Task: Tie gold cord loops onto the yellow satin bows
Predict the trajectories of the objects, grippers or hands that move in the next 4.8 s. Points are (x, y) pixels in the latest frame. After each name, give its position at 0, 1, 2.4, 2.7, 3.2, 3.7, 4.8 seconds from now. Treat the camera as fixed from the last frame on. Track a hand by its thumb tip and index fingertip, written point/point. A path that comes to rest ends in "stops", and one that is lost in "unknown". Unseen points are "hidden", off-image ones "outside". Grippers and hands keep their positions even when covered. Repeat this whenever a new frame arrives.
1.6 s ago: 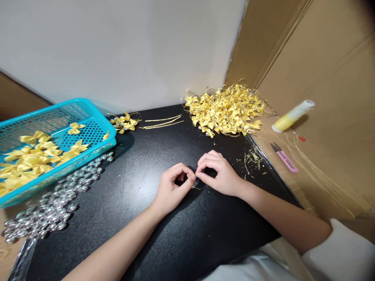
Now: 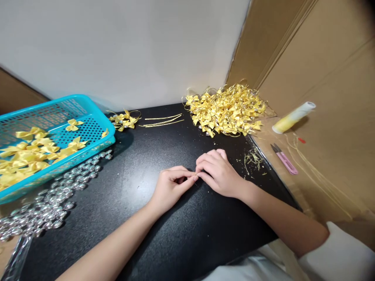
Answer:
left hand: (197, 178)/(198, 179) (193, 175)/(190, 182) (192, 173)/(191, 177) (192, 174)/(191, 178) (193, 174)/(191, 178) (192, 174)/(191, 178) (191, 170)/(190, 174)

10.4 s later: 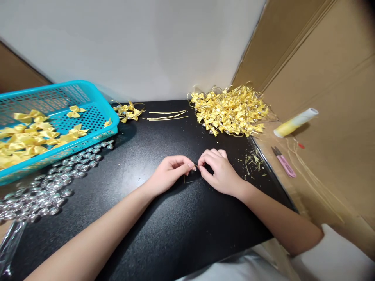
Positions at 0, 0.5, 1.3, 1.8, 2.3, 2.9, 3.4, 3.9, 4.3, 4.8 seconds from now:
right hand: (201, 166)/(201, 171) (201, 167)/(201, 172) (196, 168)/(199, 172) (198, 166)/(200, 168) (197, 168)/(200, 172) (198, 167)/(196, 163) (198, 166)/(201, 173) (197, 173)/(202, 163) (196, 171)/(203, 164) (212, 172)/(213, 164)

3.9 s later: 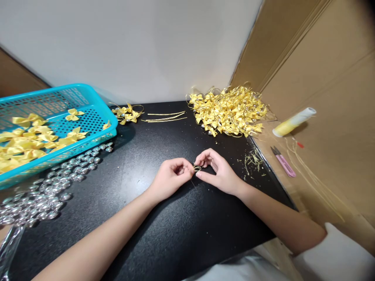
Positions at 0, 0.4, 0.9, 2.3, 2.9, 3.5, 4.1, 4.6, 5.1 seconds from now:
left hand: (193, 172)/(190, 176) (194, 171)/(191, 176) (195, 170)/(190, 177) (197, 167)/(198, 165) (197, 171)/(193, 176) (197, 173)/(194, 177) (197, 173)/(193, 179) (198, 176)/(195, 182) (191, 172)/(192, 180)
right hand: (196, 174)/(201, 165) (195, 172)/(203, 165) (211, 173)/(212, 165) (202, 172)/(201, 175) (199, 169)/(200, 166) (197, 170)/(201, 174) (199, 169)/(198, 168) (198, 166)/(200, 171) (200, 166)/(200, 170)

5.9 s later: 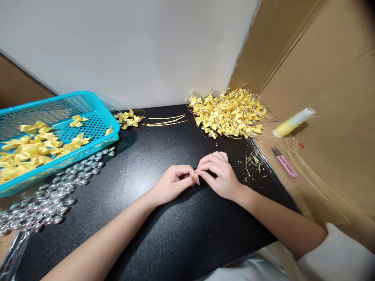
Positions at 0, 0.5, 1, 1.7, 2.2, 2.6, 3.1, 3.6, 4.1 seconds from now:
left hand: (195, 179)/(196, 188) (196, 176)/(195, 184) (196, 177)/(195, 185) (199, 174)/(197, 180) (200, 175)/(200, 179) (200, 174)/(201, 180) (197, 169)/(197, 173) stops
right hand: (198, 170)/(198, 175) (198, 168)/(200, 174) (197, 174)/(199, 176) (203, 164)/(206, 170) (199, 181)/(197, 166) (199, 172)/(197, 169) (202, 168)/(202, 160) (200, 174)/(200, 163) (202, 170)/(203, 157)

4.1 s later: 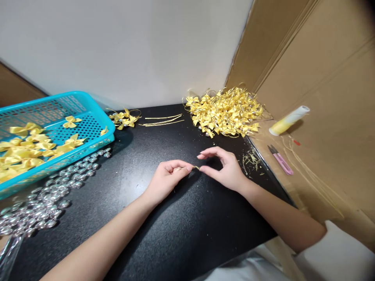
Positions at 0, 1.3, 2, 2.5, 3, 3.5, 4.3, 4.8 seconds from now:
left hand: (193, 168)/(192, 173) (195, 170)/(193, 176) (195, 171)/(193, 176) (195, 170)/(192, 177) (194, 170)/(192, 177) (196, 172)/(192, 179) stops
right hand: (200, 169)/(200, 156) (208, 164)/(202, 162) (202, 168)/(204, 163) (204, 167)/(208, 159) (210, 164)/(208, 157) (212, 163)/(211, 155) (215, 159)/(215, 152) (216, 157)/(218, 150)

